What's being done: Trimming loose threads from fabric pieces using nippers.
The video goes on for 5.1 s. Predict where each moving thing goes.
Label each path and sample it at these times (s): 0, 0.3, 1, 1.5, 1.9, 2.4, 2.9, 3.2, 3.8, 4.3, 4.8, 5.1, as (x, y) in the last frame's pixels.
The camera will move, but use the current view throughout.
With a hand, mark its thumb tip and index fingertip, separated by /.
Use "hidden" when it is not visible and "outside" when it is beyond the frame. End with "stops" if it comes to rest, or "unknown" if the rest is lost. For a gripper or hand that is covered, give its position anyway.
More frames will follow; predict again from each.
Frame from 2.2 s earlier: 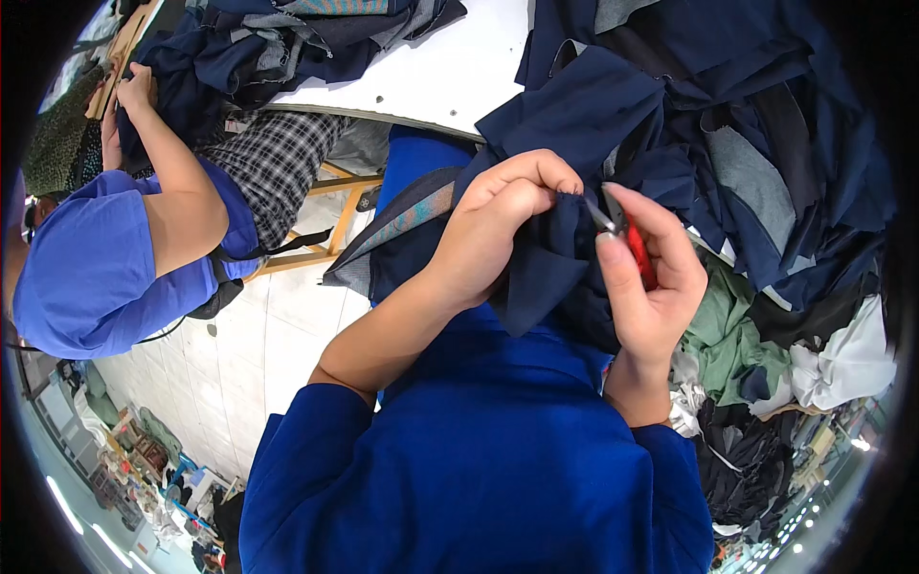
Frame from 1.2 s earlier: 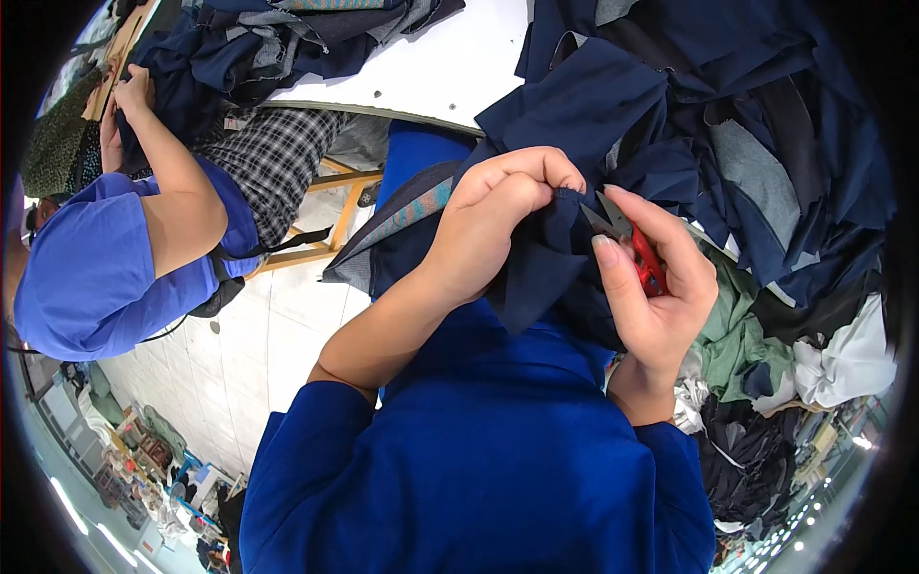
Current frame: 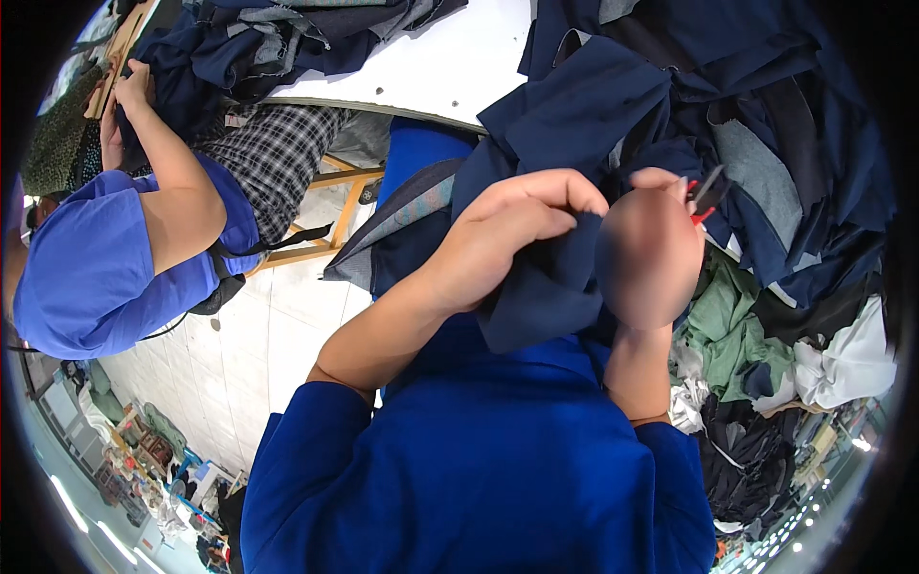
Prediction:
red-handled thread nippers: (699, 201) (660, 227) (647, 272) (608, 228) (610, 222) (616, 222) (658, 217) (676, 211) (731, 211) (650, 210) (605, 270) (639, 212)
navy fabric garment: (563, 230) (561, 212) (562, 202) (555, 193) (558, 198) (561, 200) (563, 211) (565, 216) (543, 196) (550, 197) (562, 189) (552, 195)
left hand: (567, 224)/(601, 234) (575, 229)/(590, 204) (565, 219)/(568, 164) (561, 187)/(538, 110) (556, 186)/(535, 109) (563, 186)/(532, 93) (566, 196)/(524, 84) (577, 214)/(543, 91) (449, 129)/(407, 62) (367, 101)/(365, 73) (534, 216)/(536, 213) (480, 156)/(495, 159)
right hand: (669, 185)/(625, 176) (614, 214)/(594, 179) (601, 217)/(621, 204) (582, 234)/(598, 198) (589, 228)/(602, 197) (587, 221)/(606, 188) (617, 230)/(657, 176) (637, 176)/(630, 168) (734, 180)/(709, 177) (617, 195)/(646, 179) (561, 263)/(587, 271) (611, 210)/(625, 222)

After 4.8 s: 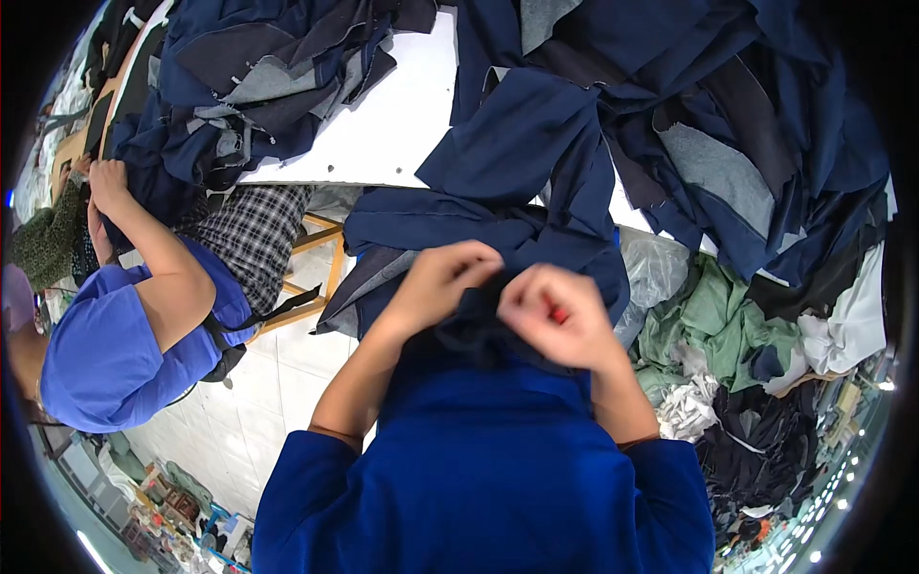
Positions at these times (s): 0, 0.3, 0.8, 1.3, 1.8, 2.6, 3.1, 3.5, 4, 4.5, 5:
red-handled thread nippers: (557, 311) (586, 247) (621, 274) (655, 233) (679, 253) (577, 276) (627, 294) (635, 290) (628, 289) stops
navy fabric garment: (510, 237) (495, 249) (508, 237) (528, 230) (537, 243) (537, 251) (542, 259) (546, 276) (543, 282) (539, 282) (538, 287)
left hand: (489, 265)/(492, 261) (423, 224)/(437, 224) (454, 339)/(486, 299) (513, 233)/(513, 209) (522, 236)/(521, 220) (534, 260)/(541, 241) (547, 297)/(551, 287) (540, 287)/(547, 279) (537, 288)/(543, 279) (530, 289)/(540, 281) (541, 297)/(544, 290)
right hand: (513, 312)/(540, 314) (556, 252)/(575, 259) (565, 271)/(595, 275) (646, 258)/(649, 253) (665, 235)/(664, 230) (556, 277)/(571, 264) (585, 286)/(580, 278) (595, 295)/(587, 276) (576, 295)/(579, 276) (570, 297)/(576, 279) (570, 301)/(574, 281)

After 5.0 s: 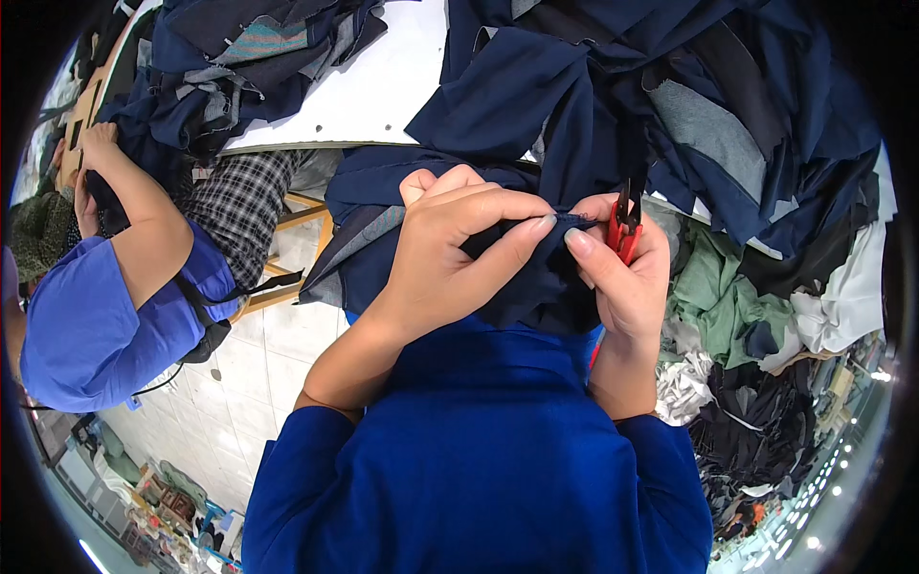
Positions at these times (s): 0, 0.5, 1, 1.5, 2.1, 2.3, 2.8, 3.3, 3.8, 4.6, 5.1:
red-handled thread nippers: (625, 227) (623, 229) (622, 226) (620, 221) (584, 238) (585, 238) (587, 237) (583, 244) (584, 240) (610, 217) (608, 192)
navy fabric garment: (534, 222) (531, 224) (529, 225) (525, 221) (520, 216) (520, 216) (519, 215) (523, 219) (521, 221) (517, 215) (515, 210)
left hand: (538, 231)/(541, 224) (536, 233)/(540, 223) (534, 233)/(538, 223) (528, 214)/(533, 199) (520, 200)/(528, 186) (520, 199)/(527, 184) (519, 196)/(526, 181) (525, 205)/(529, 187) (520, 208)/(523, 188) (534, 251)/(544, 236) (533, 223)/(539, 207)
right hand: (568, 236)/(572, 217) (567, 236)/(570, 216) (566, 232)/(569, 216) (605, 234)/(623, 164) (554, 239)/(577, 195) (555, 240)/(576, 190) (556, 236)/(580, 191) (561, 230)/(571, 197) (557, 229)/(576, 192) (565, 208)/(567, 197) (594, 208)/(601, 154)

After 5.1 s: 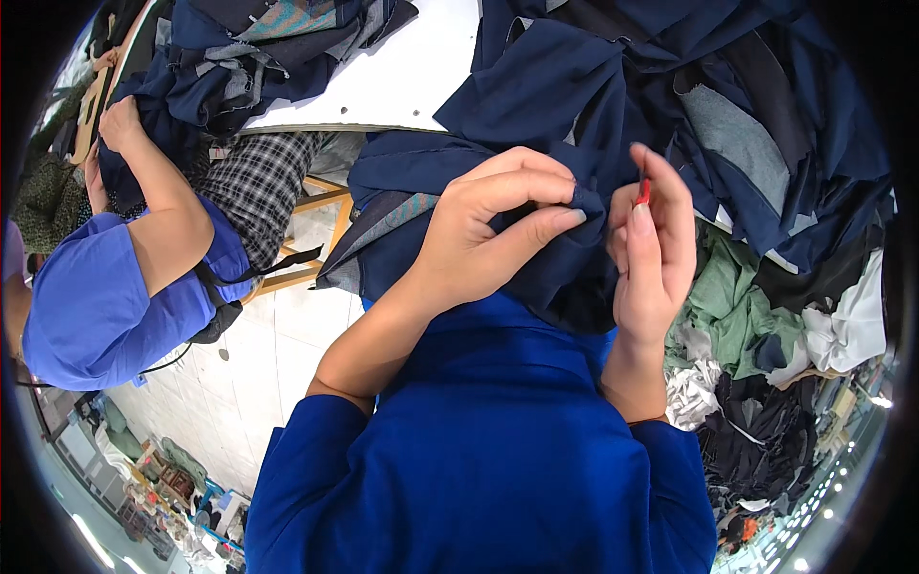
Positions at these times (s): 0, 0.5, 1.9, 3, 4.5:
red-handled thread nippers: (643, 194) (614, 234) (605, 249) (602, 244) (594, 233)
navy fabric garment: (550, 205) (550, 213) (546, 221) (538, 226) (534, 224)
left hand: (568, 220)/(574, 203) (555, 199)/(572, 182) (528, 208)/(553, 210) stops
right hand: (630, 209)/(638, 154) (587, 232)/(608, 175) (581, 247)/(592, 192) (574, 241)/(589, 188) (564, 221)/(584, 174)

